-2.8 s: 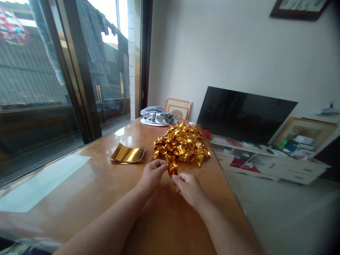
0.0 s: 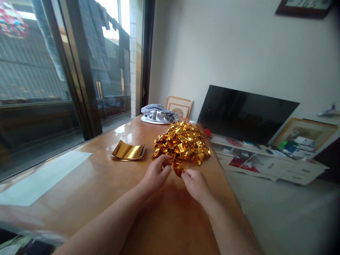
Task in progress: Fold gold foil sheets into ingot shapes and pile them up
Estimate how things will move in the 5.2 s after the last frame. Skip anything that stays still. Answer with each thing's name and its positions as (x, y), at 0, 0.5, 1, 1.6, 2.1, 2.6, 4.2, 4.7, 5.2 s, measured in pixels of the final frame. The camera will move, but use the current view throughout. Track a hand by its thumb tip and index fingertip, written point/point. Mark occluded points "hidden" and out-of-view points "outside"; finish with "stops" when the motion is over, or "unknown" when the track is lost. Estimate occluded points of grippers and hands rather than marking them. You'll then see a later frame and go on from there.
folded gold foil ingot: (178, 169) (176, 166) (175, 164) (174, 166) (173, 166) (169, 161) hidden hidden hidden
left hand: (170, 167)/(173, 161) (169, 166)/(171, 165) (168, 169)/(175, 161) (168, 168)/(172, 164) (168, 165)/(167, 166) (167, 163)/(163, 162) (174, 134)/(173, 137) (162, 135)/(160, 135) (142, 145)/(140, 146)
right hand: (182, 174)/(187, 183) (182, 175)/(180, 173) (183, 175)/(178, 162) (184, 174)/(178, 164) (186, 173)/(183, 171) (188, 173)/(189, 172) (187, 175)/(186, 177) (187, 175)/(187, 177) (187, 177)/(189, 179)

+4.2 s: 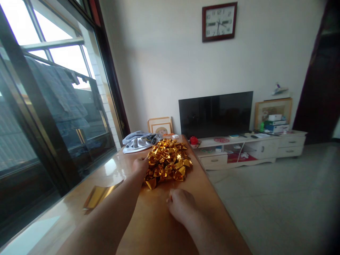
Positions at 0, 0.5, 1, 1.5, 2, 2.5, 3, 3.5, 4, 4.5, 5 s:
gold foil sheet with white back: (101, 196) (101, 196) (101, 196) (101, 196) (101, 196) (101, 196) (101, 195) (104, 190) (125, 191) (144, 213) (150, 213)
left hand: (150, 159)/(150, 162) (136, 165)/(136, 166) (115, 185)/(117, 186) (115, 190)/(116, 193) (119, 198)/(120, 200) (117, 198)/(116, 204) (119, 194)/(116, 200) (110, 187)/(108, 190) (117, 182)/(119, 187) (139, 195)/(140, 196) (155, 231)/(152, 219)
right hand: (169, 200)/(169, 202) (170, 200)/(171, 201) (171, 202)/(175, 203) (172, 202)/(176, 204) (172, 201)/(176, 205) (172, 202)/(176, 205) (172, 202)/(175, 205) (171, 202)/(175, 205) (159, 197)/(161, 188) (156, 209)/(155, 196) (166, 209)/(164, 213)

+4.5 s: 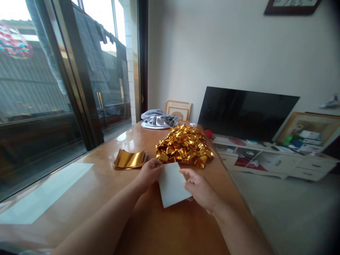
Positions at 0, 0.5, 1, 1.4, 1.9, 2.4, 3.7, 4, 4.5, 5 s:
left hand: (163, 168)/(163, 168) (178, 201)/(175, 190) (174, 203)/(173, 196) (174, 199)/(173, 199) (170, 193)/(167, 196) (168, 192)/(166, 197) (170, 193)/(165, 196) (171, 193)/(166, 196) (169, 192)/(176, 192) (170, 194)/(183, 198)
right hand: (182, 184)/(179, 173) (187, 186)/(185, 189) (191, 184)/(191, 188) (187, 198)/(188, 200) (188, 193)/(195, 197) (190, 196)/(194, 198) (188, 197)/(194, 198) (188, 196)/(194, 198) (191, 196)/(195, 197) (194, 198)/(197, 201)

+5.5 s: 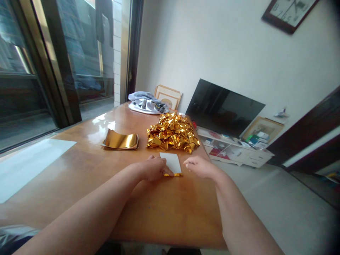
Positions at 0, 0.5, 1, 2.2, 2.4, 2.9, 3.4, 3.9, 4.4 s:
left hand: (163, 174)/(173, 177) (163, 173)/(173, 176) (163, 173)/(172, 176) (159, 171)/(167, 173) (159, 172)/(165, 173) stops
right hand: (188, 167)/(187, 170) (178, 182)/(176, 176) (177, 185)/(178, 175) (176, 185)/(172, 177) (172, 184)/(171, 181) (162, 191)/(166, 178) (155, 199)/(165, 177) (151, 203)/(163, 176) (168, 187)/(173, 178)

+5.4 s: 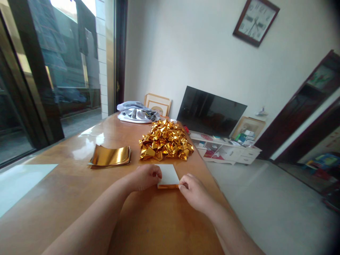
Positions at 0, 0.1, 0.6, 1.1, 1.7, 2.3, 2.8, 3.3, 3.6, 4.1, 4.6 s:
gold foil sheet with white back: (168, 176) (169, 176) (171, 174) (169, 162) (174, 174) (173, 175) stops
left hand: (157, 180)/(159, 180) (159, 170)/(159, 174) (176, 176)/(173, 176) (168, 173)/(166, 174) (166, 185)/(168, 185) (165, 185)/(167, 187) (162, 184)/(164, 185) (163, 182)/(163, 184) (164, 181)/(163, 184) (165, 185)/(164, 186) (164, 185)/(166, 186)
right hand: (182, 185)/(182, 190) (183, 186)/(184, 190) (180, 186)/(181, 192) (184, 183)/(183, 175) (184, 184)/(181, 185) (180, 189)/(178, 192) (182, 187)/(181, 189) (182, 186)/(182, 185) stops

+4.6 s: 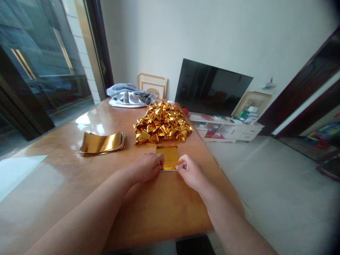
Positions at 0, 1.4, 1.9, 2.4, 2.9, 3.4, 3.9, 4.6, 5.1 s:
left hand: (160, 167)/(162, 168) (160, 168)/(172, 170) (161, 168)/(172, 170) (157, 168)/(167, 168) (156, 169)/(161, 170) stops
right hand: (179, 167)/(180, 165) (177, 183)/(179, 168) (175, 178)/(173, 168) (158, 193)/(169, 169) (151, 210)/(162, 172) (150, 215)/(158, 174) (151, 207)/(161, 172) (169, 190)/(178, 169) (185, 166)/(184, 172)

